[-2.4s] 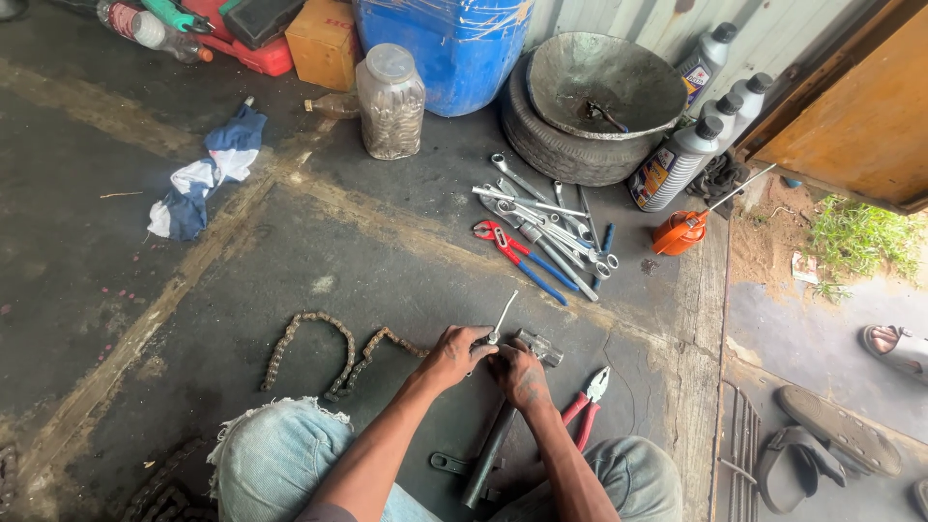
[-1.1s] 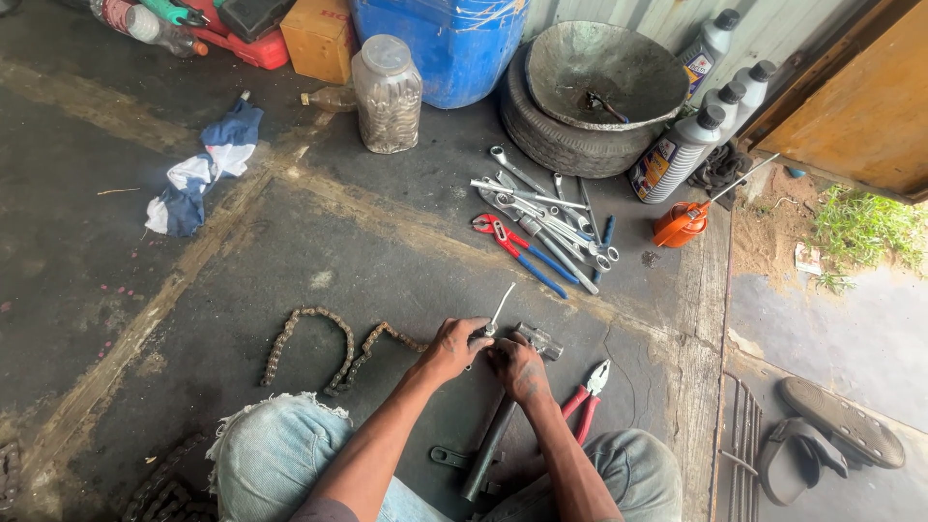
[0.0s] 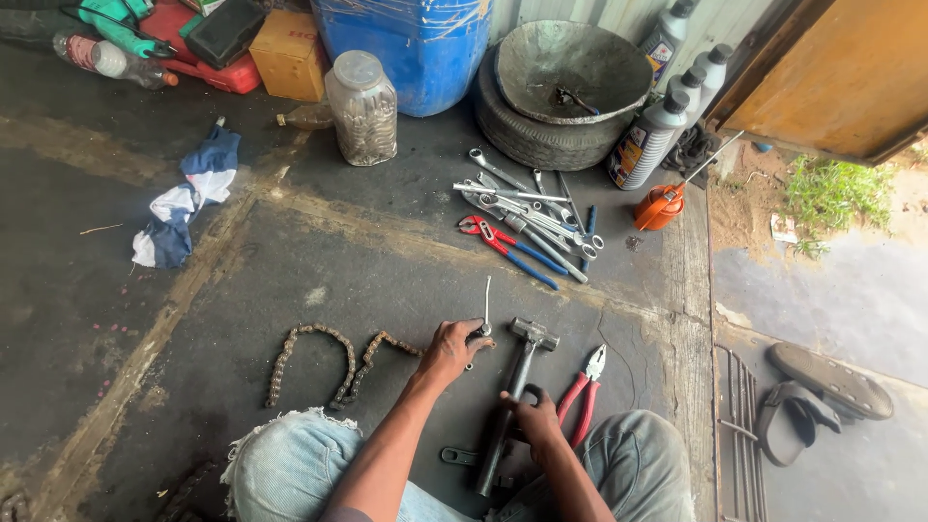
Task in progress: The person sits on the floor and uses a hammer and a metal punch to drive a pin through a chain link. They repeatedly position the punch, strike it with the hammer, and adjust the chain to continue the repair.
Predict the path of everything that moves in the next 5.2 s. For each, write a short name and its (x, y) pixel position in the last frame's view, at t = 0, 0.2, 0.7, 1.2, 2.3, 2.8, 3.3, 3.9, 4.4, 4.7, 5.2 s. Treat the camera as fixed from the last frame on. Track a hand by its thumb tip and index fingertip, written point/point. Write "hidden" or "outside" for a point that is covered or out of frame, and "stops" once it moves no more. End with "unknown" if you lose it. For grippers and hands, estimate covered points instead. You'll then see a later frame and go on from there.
right hand: (504, 393)/(519, 388) (506, 392)/(504, 402) (514, 370)/(517, 379) (522, 363)/(514, 367) (484, 353)/(490, 346) stops

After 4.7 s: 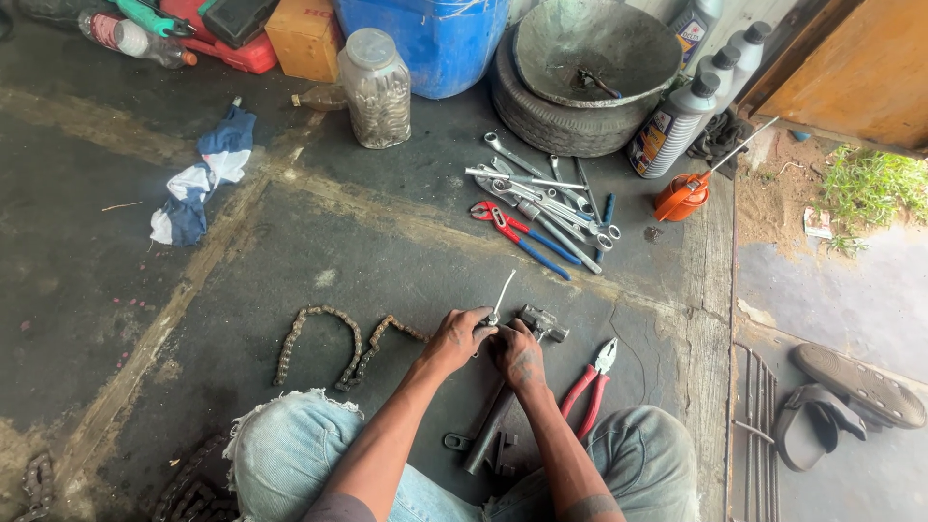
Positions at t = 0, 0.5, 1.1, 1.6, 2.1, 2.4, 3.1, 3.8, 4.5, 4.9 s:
metal hammer: (509, 384) (509, 384) (512, 379) (548, 375) (539, 367) (517, 382) (514, 382) (519, 378) (556, 389) (552, 392)
metal punch with thin rod: (494, 313) (497, 316) (497, 314) (497, 314) (500, 316) (508, 292) (507, 291) (498, 309) (480, 282) (484, 290)
left hand: (496, 328)/(491, 315) (497, 330)/(494, 315) (495, 330)/(492, 314) (497, 333)/(492, 317) (499, 336)/(494, 317) (491, 334)/(498, 313) (489, 335)/(498, 316) (493, 336)/(492, 318) (491, 307)/(481, 291) (492, 317)/(481, 300)
right hand: (495, 343)/(494, 332) (493, 341)/(497, 334) (506, 370)/(543, 362) (541, 359)/(539, 363) (516, 387)/(545, 356) (504, 410)/(536, 363) (499, 411)/(531, 358) (508, 410)/(537, 360) (537, 412)/(577, 364) (536, 409)/(568, 369)

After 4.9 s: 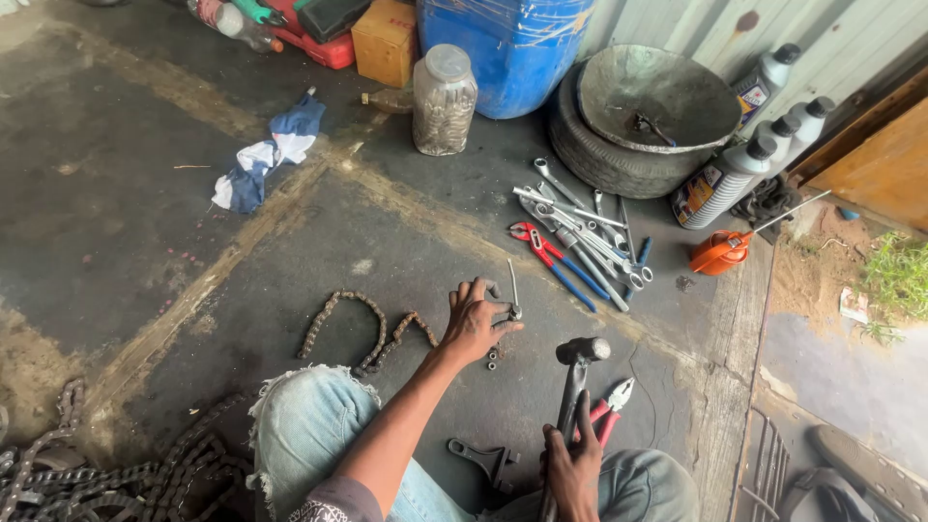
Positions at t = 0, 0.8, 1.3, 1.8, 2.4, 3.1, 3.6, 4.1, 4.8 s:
metal hammer: (567, 416) (566, 409) (551, 408) (501, 410) stops
metal punch with thin rod: (515, 304) (512, 307) (495, 299) (489, 310) (483, 308) (486, 312) (496, 322) (491, 316) (484, 299)
left hand: (519, 331)/(510, 313) (514, 329)/(505, 313) (501, 325)/(479, 296) (473, 336)/(475, 299) (474, 336)/(473, 306) (472, 340)/(474, 301) (480, 344)/(485, 316) (485, 340)/(482, 312) (494, 308)/(496, 310)
right hand: (549, 429)/(585, 396) (546, 425)/(578, 379) (535, 431)/(557, 383) (501, 366)/(508, 344) (506, 347)/(504, 336) stops

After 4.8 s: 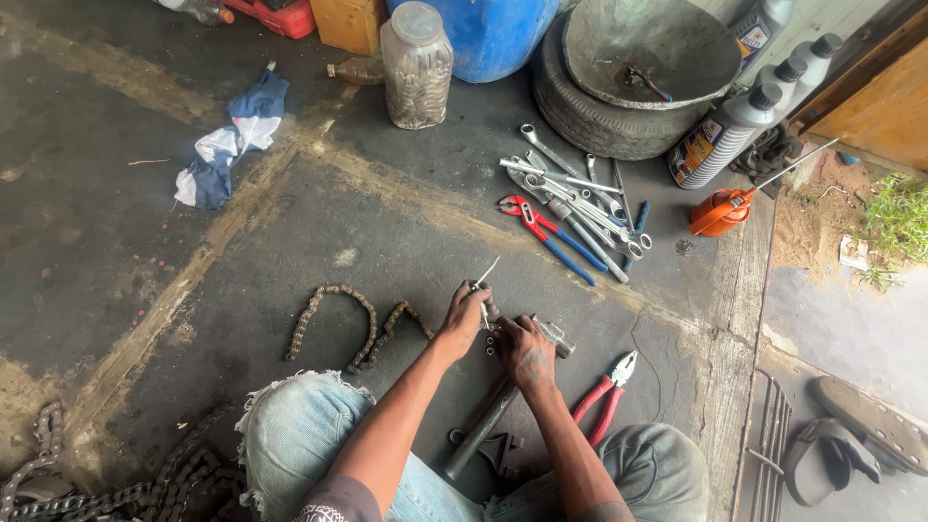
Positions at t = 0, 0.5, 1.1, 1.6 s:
left hand: (488, 291)/(491, 293) (505, 290)/(494, 295) (512, 296)/(494, 301) (511, 303)/(492, 306)

